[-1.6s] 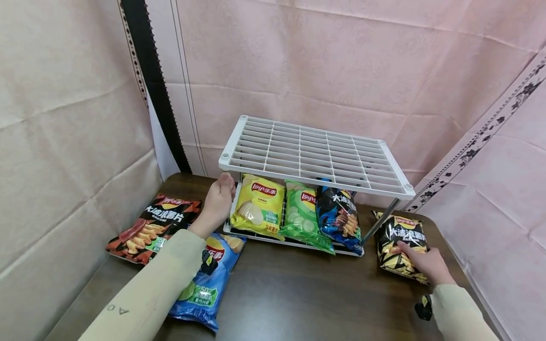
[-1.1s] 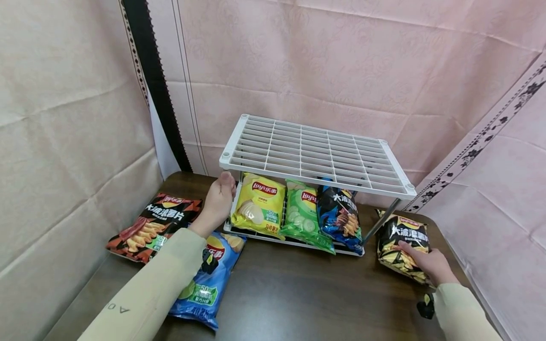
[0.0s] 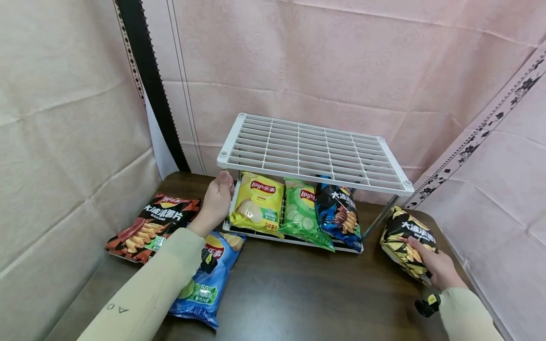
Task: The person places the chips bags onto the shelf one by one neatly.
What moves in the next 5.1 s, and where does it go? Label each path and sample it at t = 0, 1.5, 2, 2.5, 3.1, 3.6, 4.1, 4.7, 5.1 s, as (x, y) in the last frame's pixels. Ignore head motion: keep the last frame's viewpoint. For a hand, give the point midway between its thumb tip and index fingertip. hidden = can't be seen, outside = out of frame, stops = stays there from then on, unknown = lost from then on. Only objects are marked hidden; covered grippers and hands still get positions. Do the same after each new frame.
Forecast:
black and yellow chips bag: (409, 244) hidden hidden (405, 132) (377, 145) stops

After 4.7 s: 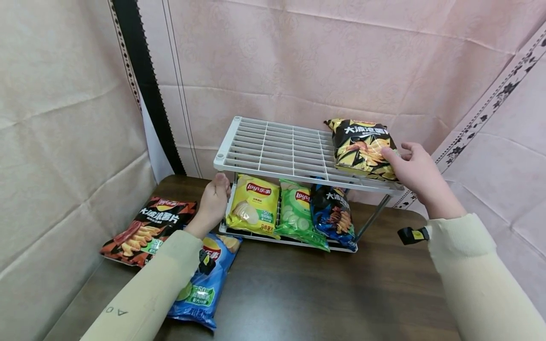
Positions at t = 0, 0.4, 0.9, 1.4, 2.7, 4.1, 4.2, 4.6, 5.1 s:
left hand: (222, 184) (222, 184) (221, 184) (221, 184) (224, 185) (199, 246) (195, 247) (190, 260) (195, 258)
right hand: (393, 144) (414, 154) (411, 188) (384, 202) (371, 199) stops

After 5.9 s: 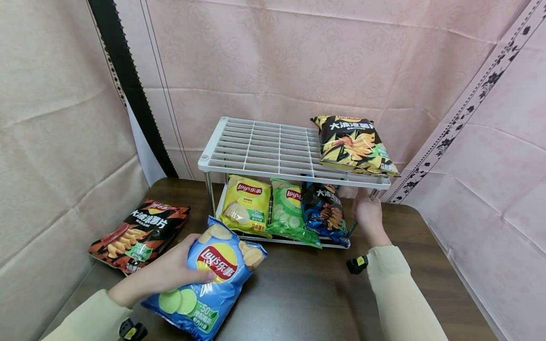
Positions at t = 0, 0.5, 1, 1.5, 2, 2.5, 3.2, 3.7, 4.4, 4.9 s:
light blue Lay's lime chips bag: (206, 281) (224, 255) (236, 194) (249, 151) (256, 132) (262, 136) (261, 141) (262, 141) (273, 139) (287, 140)
left hand: (207, 253) (219, 222) (220, 170) (231, 133) (237, 116) (241, 117) (244, 131) (247, 141) (255, 139) (268, 138)

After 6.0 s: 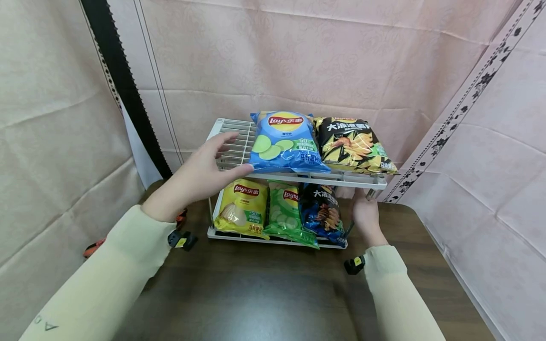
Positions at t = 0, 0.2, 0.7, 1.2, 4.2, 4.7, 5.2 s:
red and black chips bag: (94, 249) (94, 249) (94, 249) (94, 249) (137, 235) (143, 212) (152, 176)
left hand: (243, 150) (226, 151) (184, 163) (154, 198) (127, 232) (127, 206) (131, 169)

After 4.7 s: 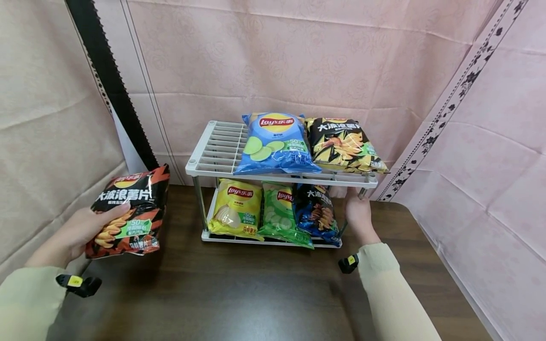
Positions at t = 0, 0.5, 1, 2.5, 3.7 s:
red and black chips bag: (130, 214) (133, 178) (161, 146) (216, 133) hidden
left hand: (119, 211) (122, 173) (148, 143) (198, 122) unknown

